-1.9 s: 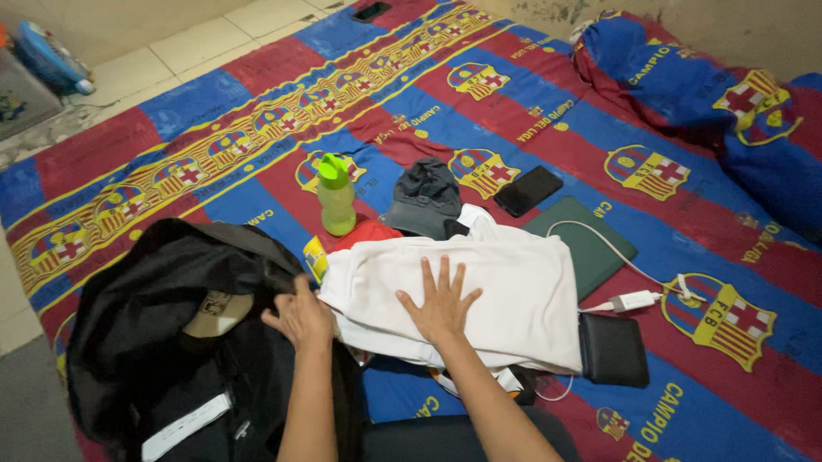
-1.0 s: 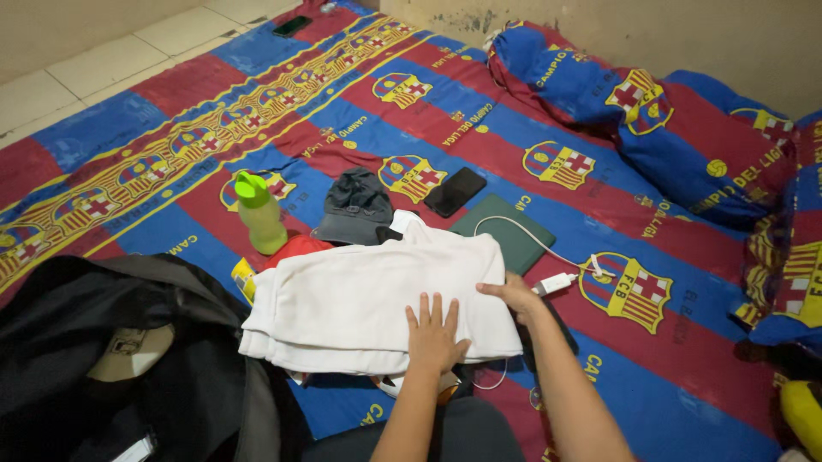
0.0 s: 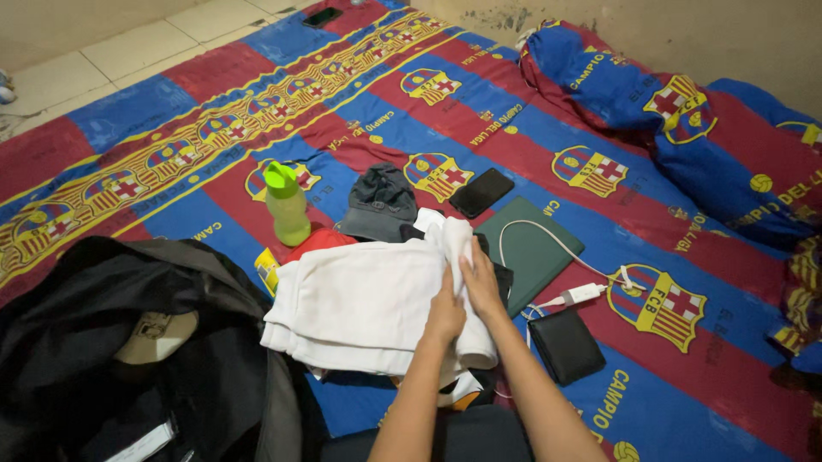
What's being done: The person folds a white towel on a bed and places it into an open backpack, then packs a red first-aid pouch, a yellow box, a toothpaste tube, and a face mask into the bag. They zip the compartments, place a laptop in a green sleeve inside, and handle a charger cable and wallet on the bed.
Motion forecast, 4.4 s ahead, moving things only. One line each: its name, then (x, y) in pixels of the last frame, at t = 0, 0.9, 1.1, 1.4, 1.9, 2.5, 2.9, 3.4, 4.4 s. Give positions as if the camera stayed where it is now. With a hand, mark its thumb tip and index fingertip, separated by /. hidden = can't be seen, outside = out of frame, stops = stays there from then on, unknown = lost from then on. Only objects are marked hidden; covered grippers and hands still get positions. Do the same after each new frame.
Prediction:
white towel-like garment: (392, 298) (413, 293) (431, 292) (422, 297) (420, 292) (416, 291) (437, 291) (365, 298) (321, 308)
left hand: (460, 298)/(448, 264) (505, 330)/(464, 280) (506, 315)/(483, 275) (454, 288)/(446, 270) (466, 258)/(427, 225) (448, 278)/(442, 242) (434, 287)/(421, 252) (367, 292)/(323, 290) (319, 314)/(321, 301)
right hand: (456, 258)/(475, 235) (479, 274)/(495, 253) (497, 271)/(503, 239) (461, 297)/(466, 258) (451, 309)/(459, 286) (443, 324)/(438, 299) (446, 308)/(450, 288) (348, 328)/(355, 299) (314, 326)/(337, 281)

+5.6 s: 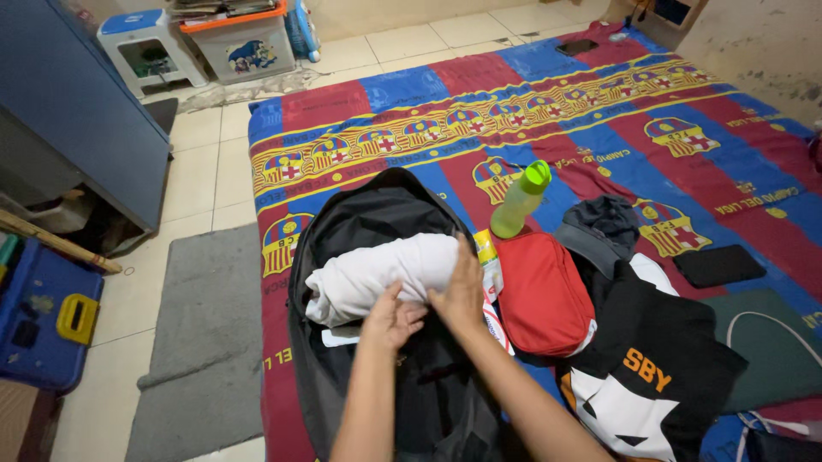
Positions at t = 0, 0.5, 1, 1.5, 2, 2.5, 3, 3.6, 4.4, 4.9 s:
white towel-like garment: (383, 275) (400, 281) (398, 256) (433, 260) hidden hidden hidden (399, 285) (388, 293) (413, 278)
black and gray backpack: (392, 334) (385, 335) (389, 313) (390, 319) (388, 311) (390, 311) (385, 328) (388, 331) (391, 327) (384, 325)
left hand: (400, 280)/(419, 295) (346, 250)/(292, 232) (325, 232)/(310, 219) (406, 273)/(416, 266) (445, 299)/(420, 270) (443, 299)/(429, 275) (448, 303)/(422, 266) (386, 272)/(384, 239) (378, 254)/(373, 249) (379, 250)/(372, 238)
right hand: (431, 287)/(458, 239) (397, 317)/(364, 285) (372, 277)/(354, 245) (407, 301)/(403, 280) (475, 230)/(521, 219) (450, 277)/(446, 277) (448, 253)/(449, 242) (425, 298)/(416, 276) (424, 281)/(414, 260) (377, 315)/(358, 304)

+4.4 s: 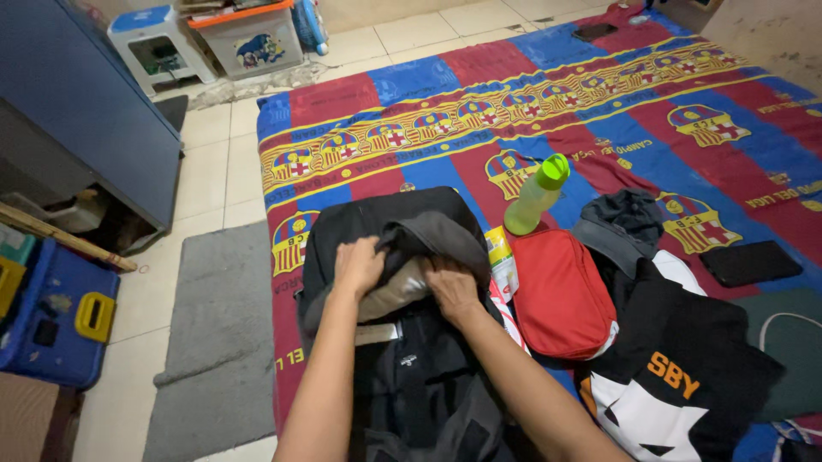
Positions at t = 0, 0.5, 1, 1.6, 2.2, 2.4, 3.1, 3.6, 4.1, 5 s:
white towel-like garment: (398, 289) (423, 274) (431, 273) (444, 271) (443, 273) hidden hidden hidden hidden hidden
black and gray backpack: (401, 323) (394, 322) (398, 321) (406, 318) (395, 317) (399, 309) (395, 293) stops
red first-aid pouch: (561, 293) (561, 293) (561, 293) (561, 293) (561, 293) (561, 293) (564, 272) (547, 274) (565, 297) (569, 305)
left hand: (387, 249)/(382, 244) (388, 245)/(380, 233) (405, 255)/(398, 244) (428, 257)/(428, 232) (433, 273)/(416, 251) (461, 255)/(437, 259) (587, 313)/(571, 298) (561, 323)/(514, 313) (561, 319)/(538, 297) (582, 318)/(554, 305)
right hand: (434, 277)/(424, 255) (386, 311)/(367, 300) (413, 308)/(411, 294) (417, 325)/(402, 307) (381, 329)/(376, 299) (432, 335)/(428, 318) (580, 320)/(605, 305) (565, 311)/(594, 304) (574, 348)/(602, 338) (592, 288)/(591, 297)

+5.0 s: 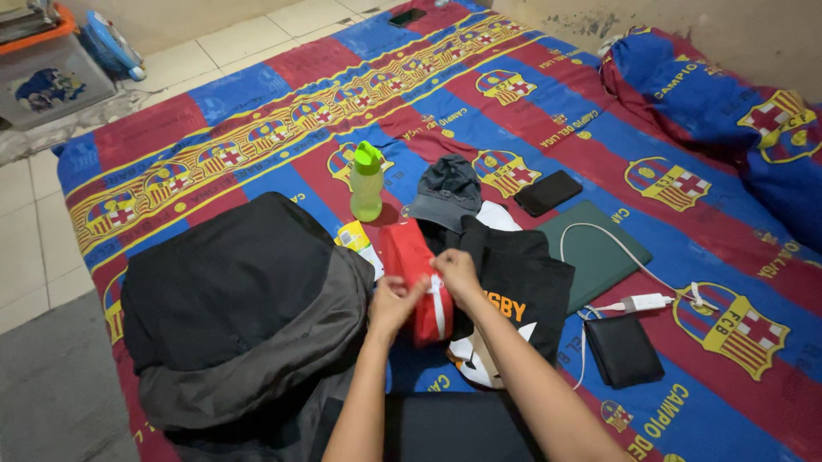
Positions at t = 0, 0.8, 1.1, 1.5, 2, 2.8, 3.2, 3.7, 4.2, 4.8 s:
black and gray backpack: (247, 323) (247, 323) (247, 323) (247, 323) (247, 323) (243, 344) (233, 359) (215, 362) (236, 358) (243, 364)
red first-aid pouch: (416, 280) (410, 257) (417, 250) (404, 267) (415, 289) (384, 310) (366, 345) (302, 353) (226, 359) (308, 298)
left hand: (424, 288)/(402, 284) (396, 275)/(381, 250) (385, 270)/(420, 295) (337, 261)/(380, 228) (363, 260)/(391, 245) (296, 372)/(277, 329) (220, 300)/(224, 283) (151, 261)/(156, 244) (139, 255)/(136, 241) (222, 325)/(213, 309)
right hand: (431, 258)/(434, 266) (409, 248)/(433, 227) (439, 243)/(452, 236) (470, 292)/(486, 278) (452, 277)/(434, 287) (405, 295)/(390, 286) (378, 314)/(371, 307) (308, 315)/(304, 323) (236, 317)/(250, 298) (313, 254)/(291, 260)

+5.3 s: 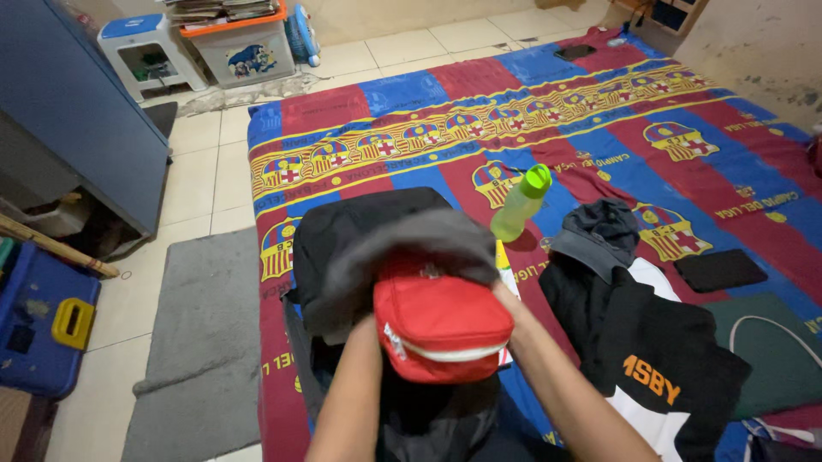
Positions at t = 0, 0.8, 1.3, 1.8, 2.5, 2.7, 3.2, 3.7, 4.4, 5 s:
white towel-like garment: hidden hidden hidden (404, 264) (404, 264) (404, 264) (404, 264) (408, 259) (379, 266) (366, 258)
black and gray backpack: (379, 321) (387, 337) (390, 312) (397, 308) (389, 315) (393, 308) (386, 301) (390, 299) (390, 298) (381, 296)
red first-aid pouch: (441, 321) (412, 273) (424, 245) (404, 242) (399, 238) (395, 243) (392, 226) (367, 236) stops
left hand: (410, 289)/(407, 265) (363, 261)/(328, 238) (351, 224)/(345, 221) (325, 198)/(321, 184) (379, 269)/(377, 216) (385, 283)/(374, 209) (376, 264)/(385, 213) (397, 306)/(398, 265) (393, 294)/(385, 283) (390, 288)/(378, 273)
right hand: (471, 266)/(450, 262) (416, 252)/(423, 248) (395, 227)/(425, 261) (388, 227)/(426, 254) (435, 251)/(446, 233) (424, 220)/(406, 187) (418, 221)/(427, 161) (407, 255)/(381, 200) (381, 226)/(365, 200) (383, 224)/(384, 218)

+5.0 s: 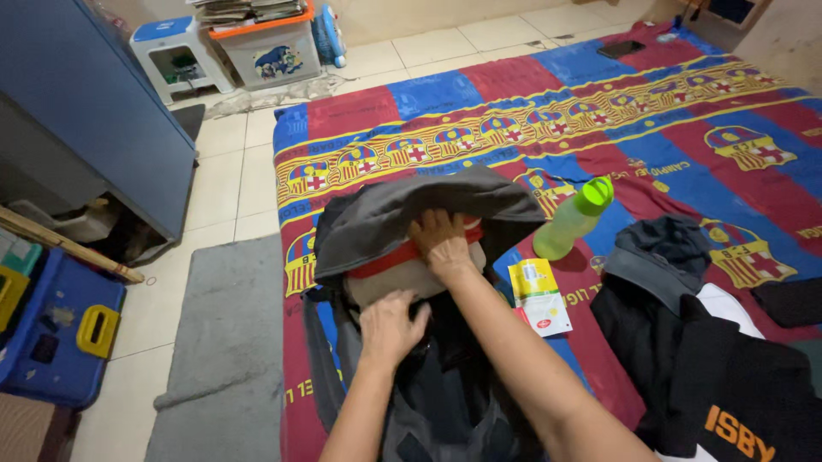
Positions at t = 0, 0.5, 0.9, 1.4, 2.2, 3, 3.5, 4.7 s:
white towel-like garment: (405, 280) (405, 284) (405, 284) (403, 286) (424, 278) (424, 281) (422, 288) (435, 288)
black and gray backpack: (417, 318) (417, 320) (417, 319) (414, 325) (413, 321) (419, 317) (414, 314) (406, 296)
red first-aid pouch: (405, 250) (415, 248) (415, 242) (433, 251) stops
left hand: (426, 310)/(413, 292) (380, 233)/(383, 178) (377, 230)/(384, 206) (371, 234)/(379, 196) (402, 252)/(397, 201) (395, 250)/(394, 206) (407, 234)/(396, 173) (407, 265)/(404, 215)
right hand: (418, 239)/(418, 232) (419, 251)/(401, 230) (412, 240)/(404, 213) (438, 288)/(431, 268) (425, 300)/(423, 289) (450, 281)/(473, 253) (432, 210)/(430, 189) (439, 286)/(469, 259)

